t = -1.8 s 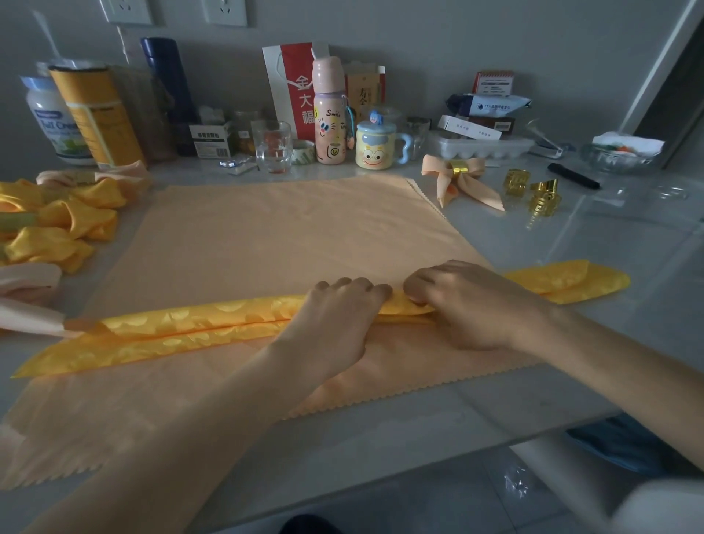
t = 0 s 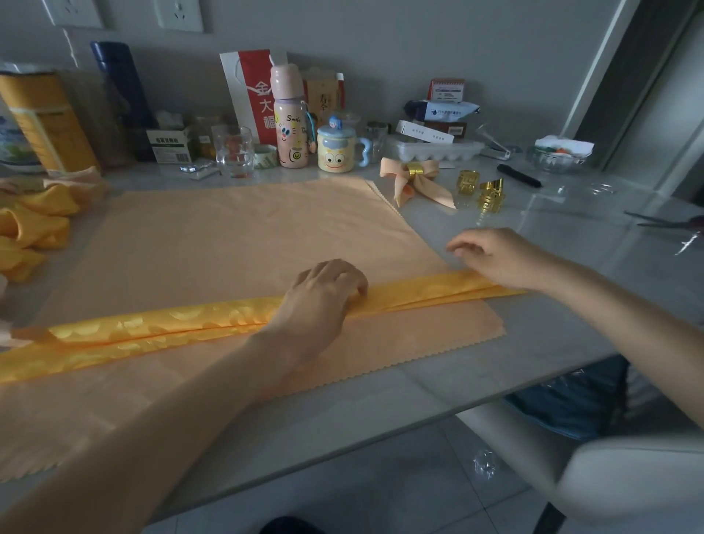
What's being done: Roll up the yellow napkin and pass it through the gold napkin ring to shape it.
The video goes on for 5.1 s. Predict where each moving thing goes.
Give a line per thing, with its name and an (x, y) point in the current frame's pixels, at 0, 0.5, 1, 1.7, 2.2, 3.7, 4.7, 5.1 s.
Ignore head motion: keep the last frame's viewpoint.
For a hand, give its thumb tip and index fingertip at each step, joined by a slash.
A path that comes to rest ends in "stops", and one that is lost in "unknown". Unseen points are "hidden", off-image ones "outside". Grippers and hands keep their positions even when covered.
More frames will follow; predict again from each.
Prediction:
yellow napkin: (368, 299) (381, 298) (358, 312) (317, 284) (305, 246) (317, 272) (355, 266) (380, 279)
left hand: (345, 291)/(367, 280) (382, 305)/(375, 312) (356, 314)/(359, 295) (291, 286)/(271, 277) (281, 256)/(262, 266) (299, 299)/(286, 292) (350, 281)/(354, 218) (404, 270)/(409, 234)
right hand: (458, 251)/(444, 245) (393, 298)/(402, 296) (364, 288)/(350, 284) (342, 280)/(344, 272) (334, 268)/(320, 272) (340, 283)/(335, 270) (446, 223)/(444, 231) (475, 214)/(477, 193)

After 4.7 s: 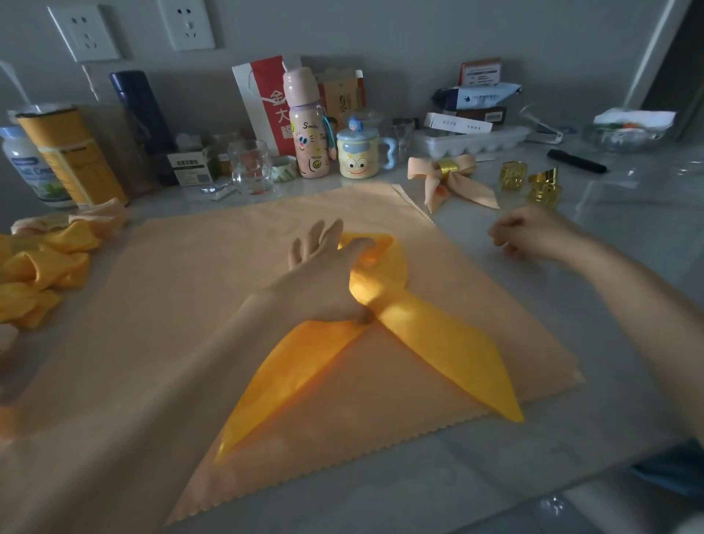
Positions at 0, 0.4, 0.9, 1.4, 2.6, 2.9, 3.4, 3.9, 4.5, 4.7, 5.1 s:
yellow napkin: (381, 292) (411, 309) (363, 271) (358, 277) (348, 263) (345, 251) (406, 306) (404, 307) (367, 301) (370, 296) (369, 294)
gold napkin ring: (544, 193) (533, 200) (516, 209) (463, 333) (411, 306) (392, 293) (376, 283) (375, 277) (378, 272) (387, 268) (391, 276)
left hand: (375, 311)/(376, 234) (440, 298)/(445, 251) (454, 359)/(487, 296) (454, 329)/(459, 313) (439, 332)/(441, 284) (414, 319)/(428, 265) (394, 298)/(405, 254) (395, 294)/(398, 224) (407, 245)/(389, 220) (387, 251)/(379, 240) (373, 262)/(370, 259)
right hand: (490, 230)/(487, 239) (526, 214)/(526, 189) (515, 210)/(517, 207) (452, 298)/(473, 328) (429, 299)/(434, 320) (442, 293)/(453, 307) (444, 325)/(416, 316) (386, 283)/(377, 287) (390, 279)/(383, 279) (397, 270)/(392, 269) (403, 268)/(392, 274)

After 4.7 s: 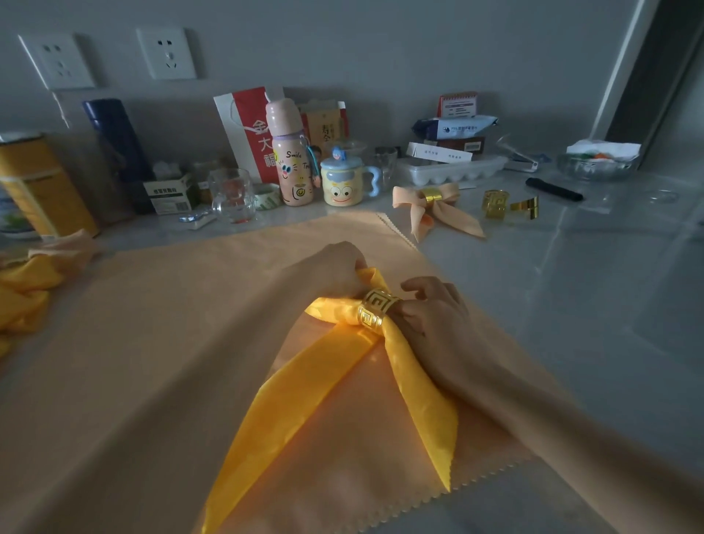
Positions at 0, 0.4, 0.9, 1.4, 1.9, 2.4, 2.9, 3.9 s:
yellow napkin: (357, 334) (357, 333) (356, 343) (359, 349) (361, 357) (419, 320) (410, 318) (375, 265)
gold napkin ring: (376, 309) (383, 317) (389, 323) (385, 326) (388, 329) (394, 306) (383, 307) (355, 253)
left hand: (374, 285)/(366, 273) (360, 299)/(357, 295) (360, 308)/(366, 303) (358, 310)/(372, 316) (378, 328)/(400, 279) (408, 317)/(417, 266) (393, 311)/(403, 263) (342, 238)/(310, 229)
right hand: (386, 308)/(381, 305) (392, 306)/(381, 311) (387, 316)/(375, 315) (381, 323)/(372, 324) (378, 326)/(375, 330) (381, 325)/(375, 305) (388, 311)/(381, 307) (385, 249)/(382, 278)

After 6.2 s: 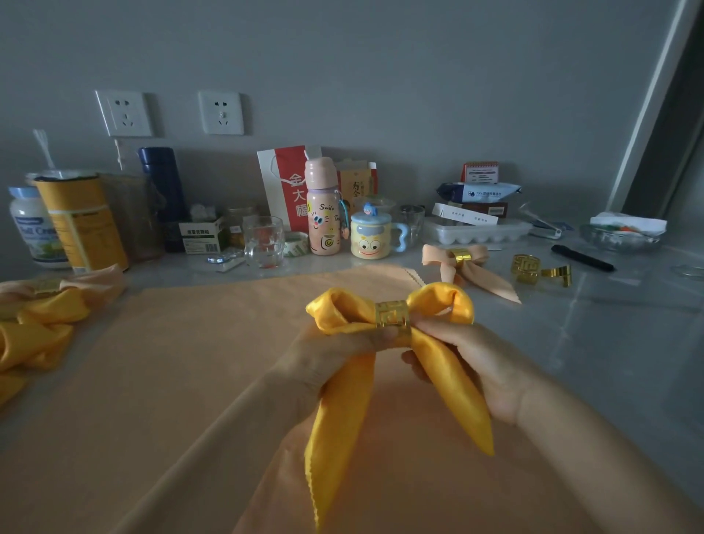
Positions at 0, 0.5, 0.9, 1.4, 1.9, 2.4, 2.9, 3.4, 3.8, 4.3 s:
yellow napkin: (368, 319) (370, 329) (366, 328) (364, 316) (398, 331) (376, 313) (357, 308) (369, 309) (388, 333) (379, 331)
gold napkin ring: (392, 315) (384, 310) (378, 306) (372, 302) (416, 318) (385, 302) (355, 286) (372, 290) (391, 312) (377, 313)
right hand: (402, 324)/(394, 328) (412, 315)/(418, 302) (397, 324)/(405, 350) (391, 332)/(393, 345) (392, 346)/(376, 348) (376, 340)/(364, 345) (383, 334)/(373, 349) (399, 306)/(380, 308) (416, 309)/(407, 310) (394, 346)/(390, 330)

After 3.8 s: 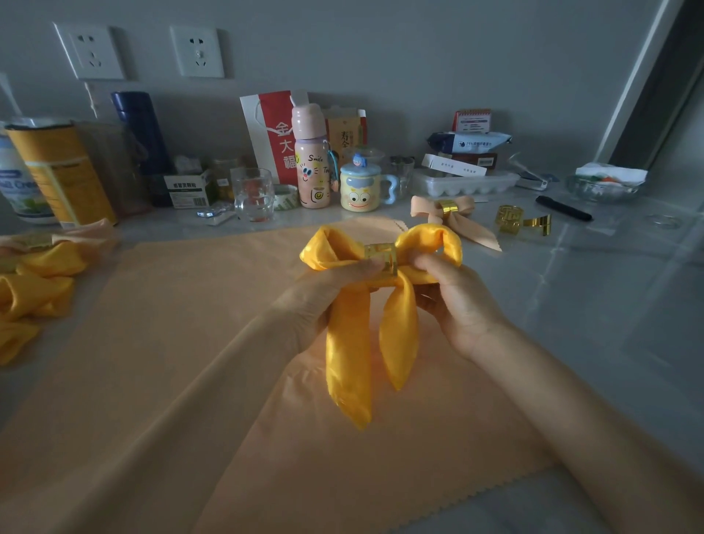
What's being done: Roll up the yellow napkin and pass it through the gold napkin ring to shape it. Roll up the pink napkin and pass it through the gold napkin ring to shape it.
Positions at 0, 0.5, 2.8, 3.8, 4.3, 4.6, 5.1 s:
yellow napkin: (377, 277) (371, 275) (488, 231) stops
gold napkin ring: (381, 258) (368, 259) (489, 226) (481, 231) stops
pink napkin: (248, 314) (248, 314) (248, 314) (272, 330) (317, 459) (318, 398) (314, 339)
left hand: (387, 265)/(383, 260) (378, 262)/(370, 263) (480, 255)/(459, 233) unknown
right hand: (403, 255)/(395, 256) (382, 288)/(379, 275) (499, 228)/(519, 244) (528, 352)/(480, 322) (504, 461)/(478, 448) (386, 348)/(377, 348) (391, 360)/(358, 327)

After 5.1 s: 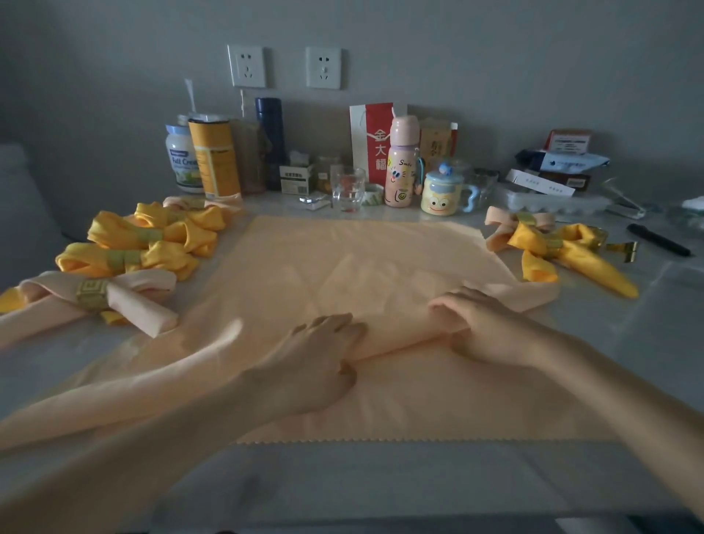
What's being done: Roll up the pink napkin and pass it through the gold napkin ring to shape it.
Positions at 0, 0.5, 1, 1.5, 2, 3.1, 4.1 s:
pink napkin: (374, 325) (384, 352) (382, 353) (394, 355) (411, 344) (408, 350) (400, 325)
left hand: (354, 360)/(369, 318) (394, 429)/(392, 361) (371, 372)/(362, 322) (384, 370)/(366, 316) (376, 357)/(368, 314) (378, 382)/(369, 321) (201, 322)/(214, 316)
right hand: (450, 334)/(425, 304) (437, 394)/(434, 386) (400, 361)/(391, 321) (476, 331)/(500, 339) (515, 320)/(524, 321) (519, 304)/(523, 293) (300, 392)/(297, 365)

